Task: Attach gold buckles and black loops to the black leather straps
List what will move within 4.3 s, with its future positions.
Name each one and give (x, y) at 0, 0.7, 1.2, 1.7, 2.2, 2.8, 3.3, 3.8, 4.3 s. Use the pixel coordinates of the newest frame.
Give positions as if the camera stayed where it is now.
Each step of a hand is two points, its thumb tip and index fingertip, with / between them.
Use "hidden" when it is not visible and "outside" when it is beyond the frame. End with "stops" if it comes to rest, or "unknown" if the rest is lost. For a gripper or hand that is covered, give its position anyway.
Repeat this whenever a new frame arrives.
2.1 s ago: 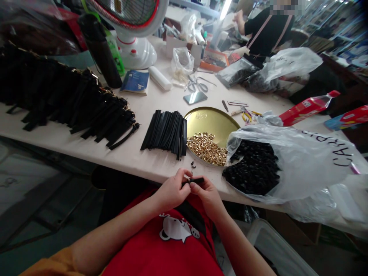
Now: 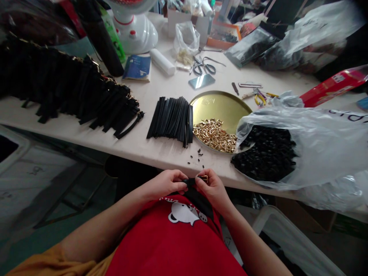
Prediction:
black leather strap with gold buckle: (191, 182) (190, 190) (190, 190) (190, 195) (186, 195) (187, 198) (187, 199) (179, 195) (159, 138)
left hand: (188, 187)/(190, 184) (187, 192)/(191, 192) (186, 191)/(184, 194) (188, 197)/(183, 202) (183, 197)/(182, 206) (187, 202)/(184, 205) (184, 202)/(181, 206) (183, 200)/(182, 203) (155, 141)/(155, 147)
right hand: (196, 179)/(200, 177) (192, 192)/(187, 193) (195, 186)/(196, 186) (194, 194)/(194, 193) (192, 196)/(190, 196) (193, 198)/(190, 195) (193, 199)/(193, 200) (181, 206)/(178, 196) (185, 167)/(184, 154)

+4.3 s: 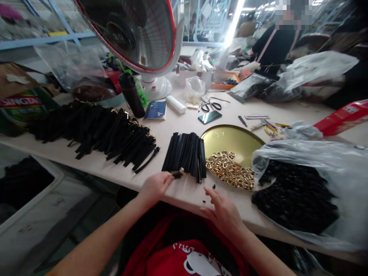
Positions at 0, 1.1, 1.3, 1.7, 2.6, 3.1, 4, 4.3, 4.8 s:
black leather strap: hidden (210, 160) (219, 198) (219, 218) (218, 201) (215, 215) (212, 197) (212, 192) (211, 191)
small black loop: hidden hidden hidden hidden (225, 199) (220, 213) hidden hidden hidden
left hand: (172, 178)/(171, 183) (216, 158)/(217, 158) (228, 197)/(232, 190) (229, 218)/(236, 212) (219, 202)/(218, 213) (214, 217)/(213, 227) (213, 201)/(217, 198) (209, 195)/(211, 202) (220, 198)/(217, 197)
right hand: (202, 207)/(201, 191) (259, 191)/(254, 187) (283, 189)/(286, 192) (287, 183)/(287, 187) (229, 198)/(226, 193) (224, 214)/(220, 208) (232, 191)/(232, 179) (252, 167)/(250, 169) (223, 189)/(221, 187)

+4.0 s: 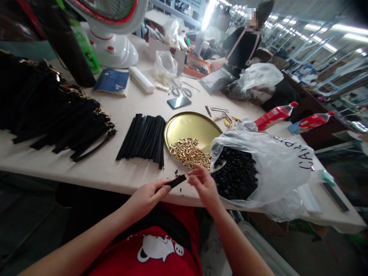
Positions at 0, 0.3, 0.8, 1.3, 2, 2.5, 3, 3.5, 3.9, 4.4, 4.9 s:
black leather strap: (171, 184) (172, 178) (169, 178) (161, 179) (168, 190) (174, 193) (175, 198) (170, 188) (173, 187) (182, 183) (177, 193)
gold buckle: hidden hidden (182, 176) (167, 187) (176, 184) (172, 194) (167, 199) hidden hidden hidden hidden
small black loop: hidden hidden hidden hidden hidden hidden hidden hidden hidden (194, 177) (185, 192)
left hand: (171, 188)/(176, 184) (169, 182)/(170, 188) (178, 184)/(175, 183) (166, 186)/(167, 189) (166, 191)/(168, 199) (172, 198)/(168, 202) (170, 203)/(161, 211) (174, 191)/(171, 196) (176, 189)/(173, 194) (185, 185)/(185, 189) (177, 196)/(177, 201)
right hand: (191, 176)/(192, 165) (210, 154)/(208, 155) (181, 175)/(180, 173) (166, 197)/(168, 193) (178, 182)/(177, 179) (175, 190)/(174, 195) (169, 200)/(172, 200) (219, 168)/(216, 166) (225, 162)/(224, 162) (195, 182)/(197, 178) (187, 192)/(188, 191)

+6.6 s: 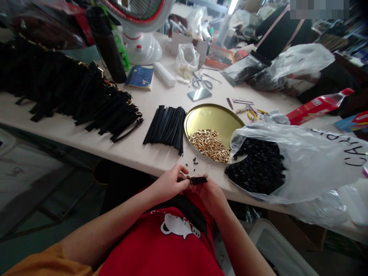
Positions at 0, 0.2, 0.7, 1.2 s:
black leather strap: (197, 180) (193, 183) (186, 184) (185, 191)
gold buckle: (189, 179) (188, 177) (196, 180) (199, 187)
left hand: (190, 181)/(188, 176) (191, 181)/(188, 177) (187, 188)/(186, 187) (184, 195)/(183, 193)
right hand: (204, 176)/(196, 181) (195, 178)/(189, 180) (195, 178)/(198, 184) (191, 186)/(193, 185)

